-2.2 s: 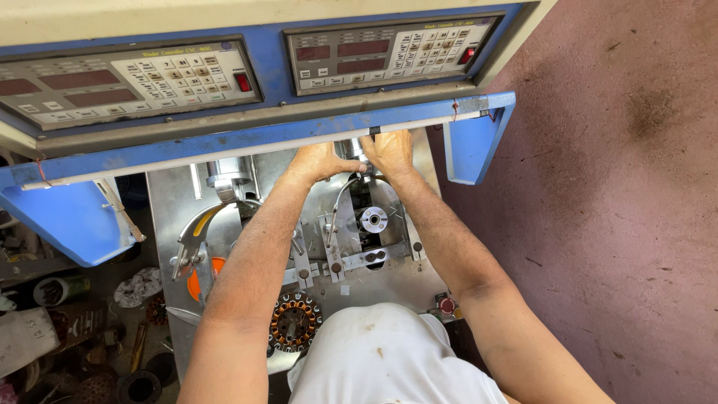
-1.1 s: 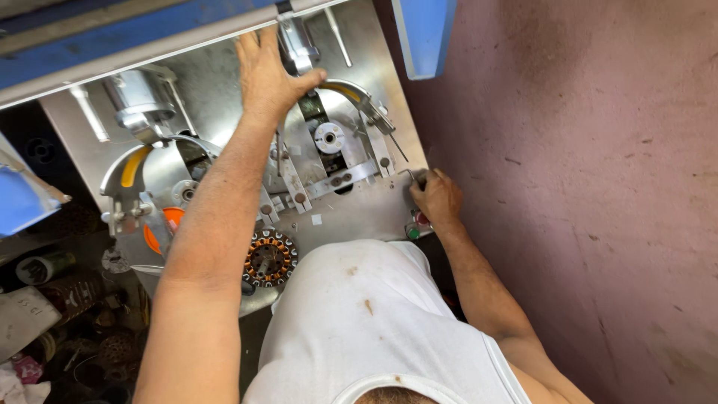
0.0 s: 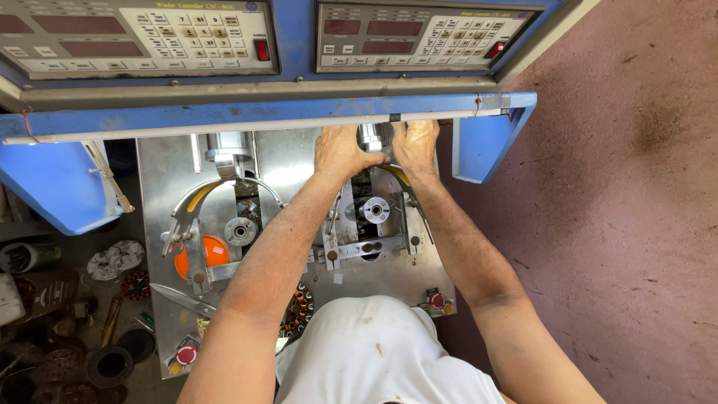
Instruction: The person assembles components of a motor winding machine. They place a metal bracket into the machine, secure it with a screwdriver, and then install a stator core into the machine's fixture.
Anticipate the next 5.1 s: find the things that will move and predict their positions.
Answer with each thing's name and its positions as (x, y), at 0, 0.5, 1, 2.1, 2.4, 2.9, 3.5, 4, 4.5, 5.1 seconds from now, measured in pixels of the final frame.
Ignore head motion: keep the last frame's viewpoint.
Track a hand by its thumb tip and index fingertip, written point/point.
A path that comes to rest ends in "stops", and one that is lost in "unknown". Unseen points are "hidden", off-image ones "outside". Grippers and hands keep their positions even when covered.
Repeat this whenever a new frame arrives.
round stator core with copper coils and shaft: (298, 311) (298, 311) (298, 311) (298, 311) (298, 311) (298, 311) (298, 311) (282, 334) (315, 327) (345, 292)
long silver hex key: hidden hidden hidden hidden (386, 126) (394, 267) (390, 281) (387, 291) stops
curved metal winding bracket with yellow strip: (378, 166) (375, 166) (373, 166) (370, 163) (373, 165) (360, 172) stops
left hand: (387, 165)/(364, 118) (384, 163)/(362, 120) (383, 160)/(362, 120) (367, 143)/(358, 114) (381, 162)/(357, 118) (365, 173)/(346, 132) (243, 335)/(234, 321) (252, 367)/(248, 352) (258, 339)/(308, 301) (330, 299)/(347, 263)
right hand: (393, 117)/(395, 109) (389, 116)/(395, 111) (388, 121)/(389, 121) (374, 120)/(383, 127) (388, 130)/(391, 124) (388, 274)/(391, 267) (359, 315)/(358, 302) (289, 353)/(276, 348) (346, 377)/(332, 347) (372, 300)/(370, 292)

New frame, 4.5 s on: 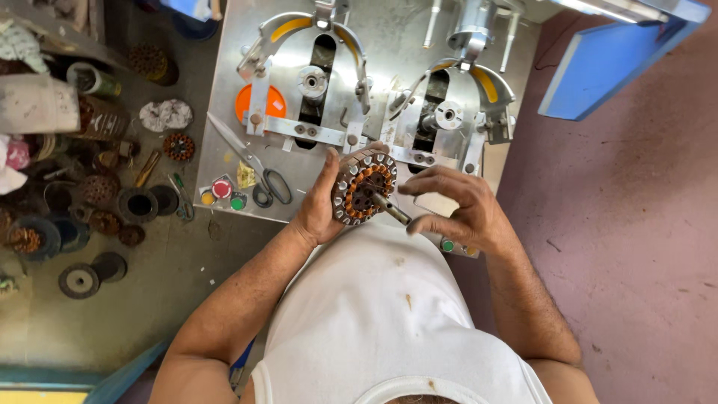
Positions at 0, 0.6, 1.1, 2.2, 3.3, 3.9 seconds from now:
round stator core with copper coils and shaft: (366, 187) (408, 163) (412, 140) (440, 130) stops
left hand: (329, 150)/(380, 147) (424, 135)/(443, 119) (430, 121)/(438, 97) (431, 80)/(454, 92) (446, 112)/(438, 100) (451, 111)/(437, 108)
right hand: (405, 220)/(401, 188) (449, 170)/(450, 162) (441, 169)/(447, 165) (468, 132)/(477, 117) (463, 124)/(490, 95) (444, 148)/(501, 90)

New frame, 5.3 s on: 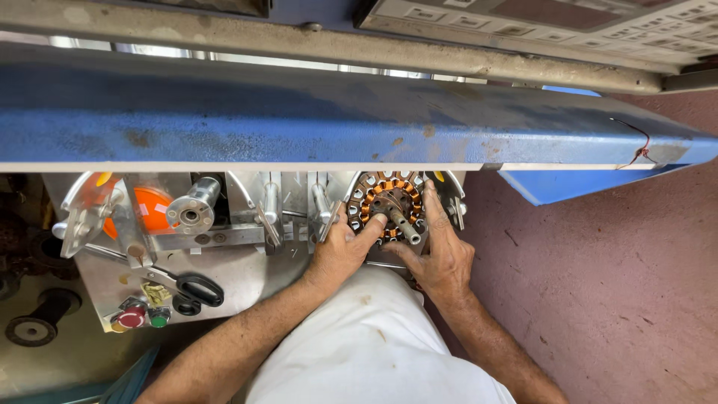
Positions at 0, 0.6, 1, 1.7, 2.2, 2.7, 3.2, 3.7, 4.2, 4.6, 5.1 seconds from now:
round stator core with copper coils and shaft: (388, 204) (387, 203) (387, 203) (381, 208) (381, 204) (375, 197) (382, 199) (371, 183) (371, 179) (379, 178) (378, 177)
long silver hex key: (381, 266) (381, 266) (381, 266) (381, 266) (381, 266) (381, 266) (365, 262) (401, 248) (386, 243) (392, 248) (397, 244)
left hand: (382, 221)/(362, 209) (379, 217)/(360, 195) (380, 218)/(361, 193) (376, 220)/(363, 197) (373, 217)/(361, 197) (368, 214)/(359, 189) (362, 214)/(360, 191) (370, 220)/(373, 213) (366, 215)/(368, 197) (372, 216)/(375, 195) (375, 201)/(353, 174)
right hand: (385, 246)/(431, 188) (384, 248)/(427, 190) (383, 249)/(429, 191) (379, 254)/(426, 194) (374, 253)/(425, 192) (385, 266)/(420, 234) (370, 279)/(376, 269) (412, 271)/(418, 253) (389, 268)/(392, 255) (398, 278)/(400, 266) (403, 280)/(405, 257)

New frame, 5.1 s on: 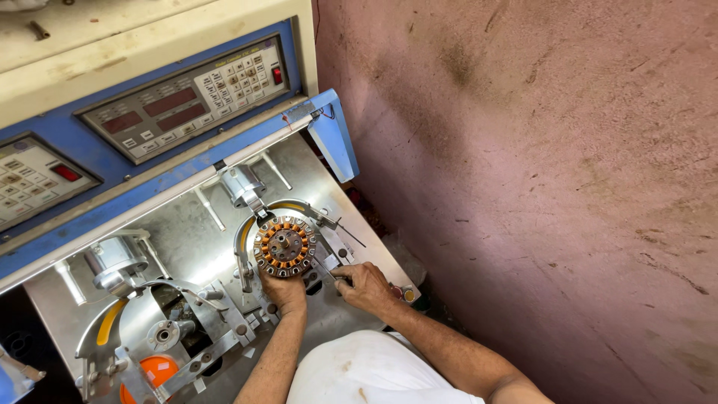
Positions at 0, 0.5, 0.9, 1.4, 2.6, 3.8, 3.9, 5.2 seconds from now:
left hand: (297, 260)/(269, 256) (296, 265)/(278, 259) (290, 268)/(278, 265) (287, 271)/(278, 268) (304, 284)/(255, 236) (309, 281)/(258, 233) stops
right hand: (340, 284)/(334, 273) (332, 277)/(325, 267) (332, 272)/(323, 268) (331, 268)/(322, 268) (324, 269)/(319, 255) (327, 266)/(325, 269) (332, 267)/(325, 261) (331, 263)/(329, 285)

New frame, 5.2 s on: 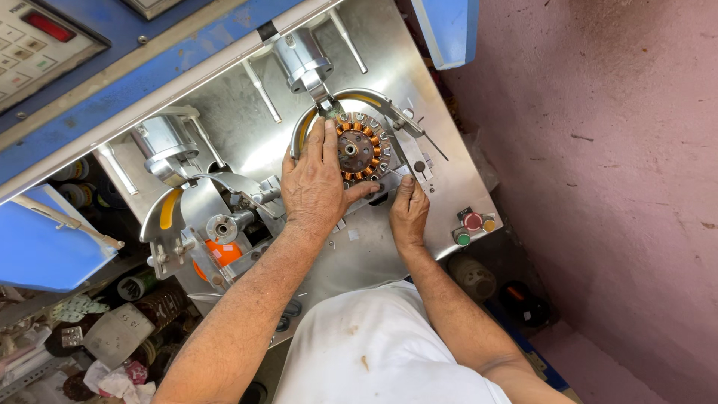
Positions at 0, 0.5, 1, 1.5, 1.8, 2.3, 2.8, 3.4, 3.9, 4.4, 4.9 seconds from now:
round stator core with copper coils and shaft: (357, 150) (357, 151) (349, 155) (328, 153) (327, 163) (330, 159) (333, 157) (349, 147) (352, 160) (353, 164) (352, 157)
long silver hex key: (397, 173) (400, 177) (389, 164) (360, 193) (353, 198) (348, 197) (353, 192) (382, 185) (409, 207) (422, 205) (418, 183)
left hand: (380, 195)/(326, 121) (380, 196)/(329, 122) (374, 194)/(325, 127) (355, 197)/(353, 189) (353, 192)/(349, 186) (355, 187)/(349, 181) (354, 181)/(347, 177) (358, 172)/(356, 174) (358, 176)/(353, 170) (362, 183)/(355, 175) (364, 176)/(350, 167)
right hand: (408, 176)/(399, 198) (410, 175)/(397, 204) (399, 177)/(396, 180) (381, 205)/(380, 209) (372, 211)/(365, 220) (370, 208)/(361, 217) (368, 208)/(360, 219) (370, 208)/(375, 222) (410, 227)/(424, 232) (425, 233)/(440, 218) (374, 61)/outside

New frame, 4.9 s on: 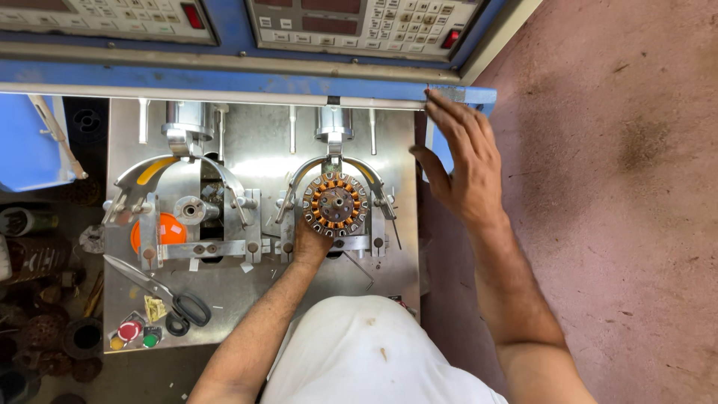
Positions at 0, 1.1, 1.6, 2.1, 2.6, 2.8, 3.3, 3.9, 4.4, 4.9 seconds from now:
round stator core with copper coils and shaft: (335, 204) (332, 214) (335, 244) (345, 164) (337, 189) stops
left hand: (336, 224)/(328, 211) (340, 232)/(320, 218) (343, 230)/(326, 217) (345, 192)/(335, 179) (337, 207)/(333, 197) (335, 209)/(331, 197) (338, 211)/(332, 201) stops

